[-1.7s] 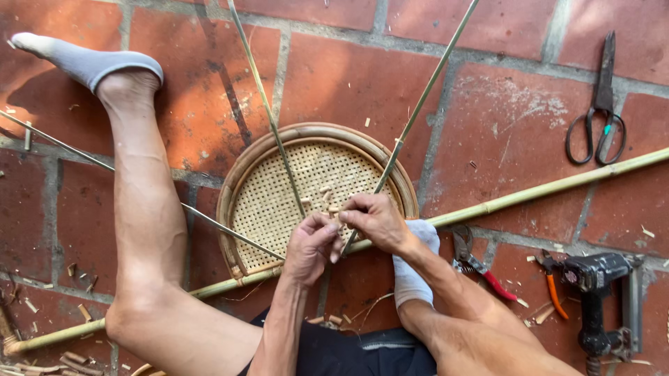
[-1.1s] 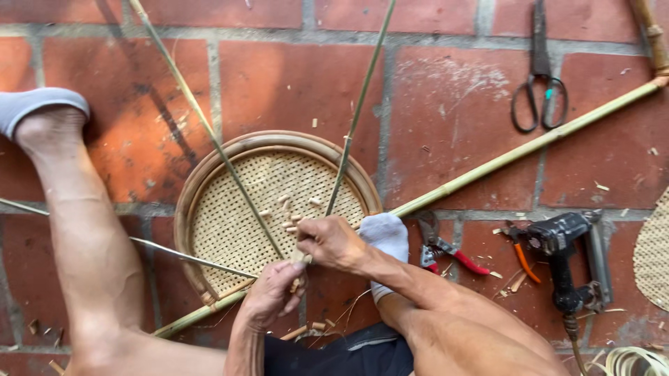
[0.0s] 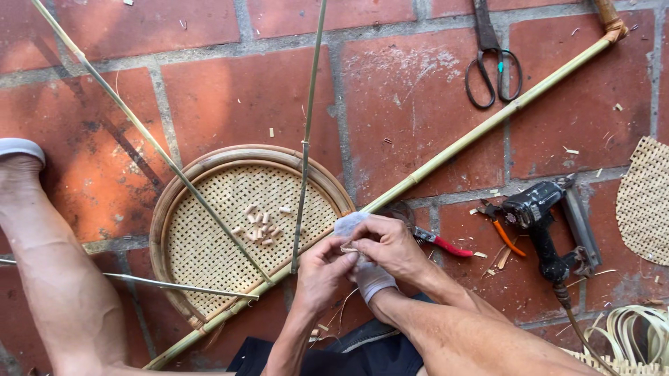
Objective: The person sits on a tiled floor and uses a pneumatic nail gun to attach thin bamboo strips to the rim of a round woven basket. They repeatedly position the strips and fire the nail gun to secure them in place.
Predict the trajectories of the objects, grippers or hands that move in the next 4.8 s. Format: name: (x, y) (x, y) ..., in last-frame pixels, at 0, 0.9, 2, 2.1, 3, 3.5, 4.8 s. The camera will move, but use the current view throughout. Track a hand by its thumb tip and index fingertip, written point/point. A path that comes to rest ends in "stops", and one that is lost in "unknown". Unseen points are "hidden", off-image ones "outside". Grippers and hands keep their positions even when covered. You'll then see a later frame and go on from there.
pneumatic nail gun: (547, 228) (547, 228) (547, 228) (547, 228) (547, 228) (547, 228) (451, 201)
left hand: (355, 252)/(357, 240) (332, 213)/(336, 207) (391, 287)/(384, 272) (352, 272)/(351, 265) (303, 191)/(302, 185) (366, 195)/(367, 191) (355, 197)/(358, 196)
right hand: (357, 241)/(353, 238) (351, 212)/(349, 195) (388, 209)/(379, 207) (416, 185)/(404, 183) (405, 185)/(400, 176) (456, 188)/(450, 179) (449, 158)/(437, 182)

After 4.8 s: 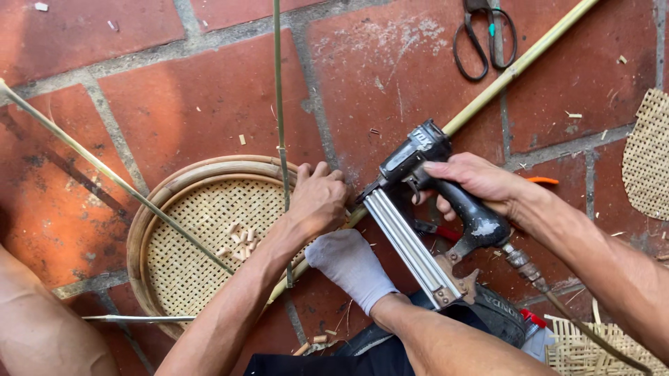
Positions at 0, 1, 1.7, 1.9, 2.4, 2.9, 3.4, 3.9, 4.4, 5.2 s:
pneumatic nail gun: (434, 204) (422, 200) (431, 178) (428, 178) (430, 173) (426, 175) (422, 176) (411, 194) (404, 197) (405, 199)
left hand: (335, 209)/(339, 205) (334, 210)/(338, 205) (267, 247)/(274, 238) (276, 248)/(276, 241) (244, 245)/(238, 241) (252, 260)/(259, 244) (340, 196)/(337, 195) (336, 199)/(338, 198) stops
right hand: (428, 162)/(418, 186) (405, 159)/(402, 182) (445, 146)/(428, 162) (447, 148)/(426, 165) (445, 148)/(427, 163) (445, 148)/(425, 161) (448, 146)/(427, 159) (430, 161)/(415, 181) (416, 163)/(404, 183) (413, 171)/(401, 185)

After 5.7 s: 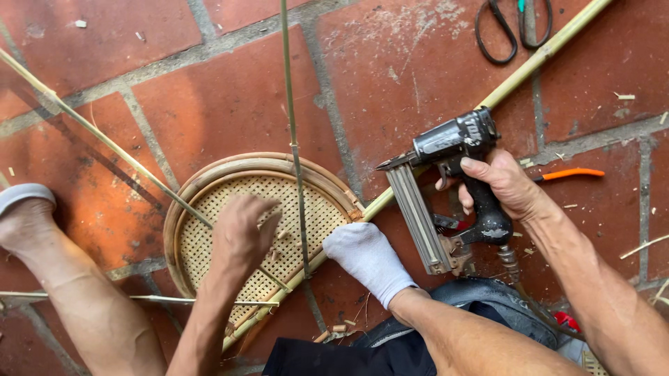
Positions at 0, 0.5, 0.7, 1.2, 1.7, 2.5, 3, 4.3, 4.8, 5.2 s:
pneumatic nail gun: (452, 183) (445, 180) (446, 184) (444, 180) (441, 182) (412, 180) (411, 180) (430, 181) (432, 174) (432, 176)
small rattan peg: hidden hidden (257, 226) (339, 188) (341, 190) hidden hidden (336, 194) stops
left hand: (281, 211)/(278, 203) (265, 225)/(261, 231) (268, 224)/(263, 225) (336, 184)/(334, 184) (333, 185)/(341, 187) (327, 177)/(335, 187) (333, 180)/(335, 187) (278, 223)/(274, 221) (277, 236)/(278, 229) (290, 202)/(290, 195)
right hand: (464, 159)/(444, 160) (460, 161)/(439, 156) (461, 165)/(440, 163) (462, 167)/(439, 161) (456, 164)/(435, 162) (409, 158)/(404, 169) (409, 157)/(406, 169) (448, 161)/(431, 162) (448, 158)/(431, 156) (450, 158)/(432, 154)

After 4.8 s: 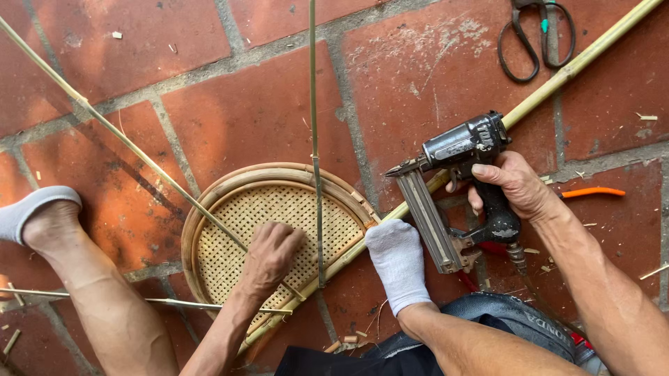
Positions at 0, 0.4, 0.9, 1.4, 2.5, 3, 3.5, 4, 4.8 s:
pneumatic nail gun: (457, 183) (457, 185) (452, 184) (422, 179) (418, 166) (425, 149) (425, 149) (423, 162) (404, 161)
small rattan peg: hidden hidden hidden hidden hidden hidden (316, 200) (335, 185) (336, 187)
left hand: (299, 238)/(299, 232) (316, 205)/(316, 198) (351, 181)/(365, 166) (346, 171)/(354, 163) (344, 181)/(342, 180) (290, 252)/(287, 255) (316, 206)/(315, 201) (329, 186)/(328, 189) (327, 187)/(331, 186)
right hand: (475, 168)/(455, 166) (476, 168)/(457, 164) (465, 168)/(448, 164) (420, 162)/(415, 173) (416, 147)/(414, 159) (434, 129)/(422, 132) (433, 130)/(422, 134) (428, 140)/(418, 146) (403, 144)/(403, 159)

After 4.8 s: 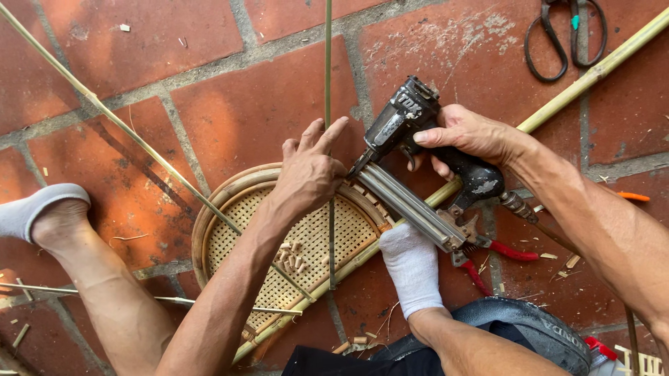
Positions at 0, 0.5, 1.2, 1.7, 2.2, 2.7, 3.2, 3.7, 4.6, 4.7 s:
pneumatic nail gun: (418, 157) (418, 152) (436, 154) (435, 157) (433, 153) (440, 155) (441, 154) (412, 153) (403, 155) (405, 153)
left hand: (336, 182)/(341, 180) (335, 182)/(340, 182) (306, 268)/(304, 254) (301, 263)/(301, 254) (274, 254)/(268, 245) (283, 226)/(277, 227) (321, 184)/(322, 179) stops
right hand: (418, 139)/(417, 155) (414, 137)/(418, 154) (445, 128)/(430, 133) (442, 130)/(432, 136) (442, 130)/(428, 131) (446, 137)/(434, 141) (447, 136)/(434, 137) (411, 137)/(402, 141) (398, 141)/(399, 153) (397, 140)/(398, 153)

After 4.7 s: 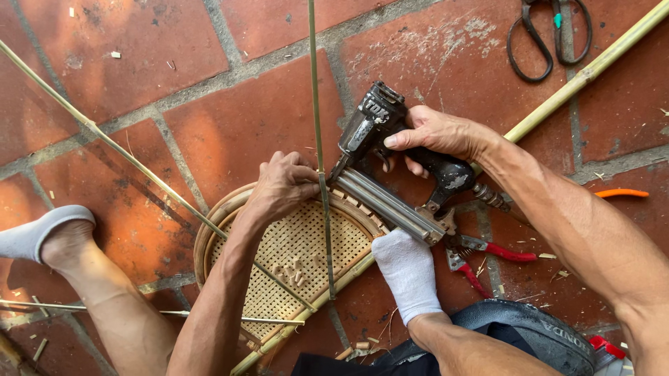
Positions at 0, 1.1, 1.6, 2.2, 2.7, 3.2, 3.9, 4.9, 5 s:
pneumatic nail gun: (395, 157) (392, 151) (390, 147) (440, 150) (426, 179) (426, 173) (335, 130) (344, 129) (342, 131)
left hand: (321, 191)/(322, 187) (321, 188)/(320, 183) (321, 188)/(322, 183) (279, 215)/(276, 214) (299, 246)/(303, 245) (307, 184)/(306, 181) (311, 182)/(312, 178) (312, 181)/(313, 178) (298, 176)/(300, 173)
right hand: (387, 144)/(389, 157) (384, 138)/(385, 147) (382, 140)/(386, 149) (432, 138)/(433, 141) (406, 186)/(417, 158) (404, 179)/(409, 161) (295, 104)/(322, 119) (307, 109)/(331, 121) (305, 109)/(327, 121)

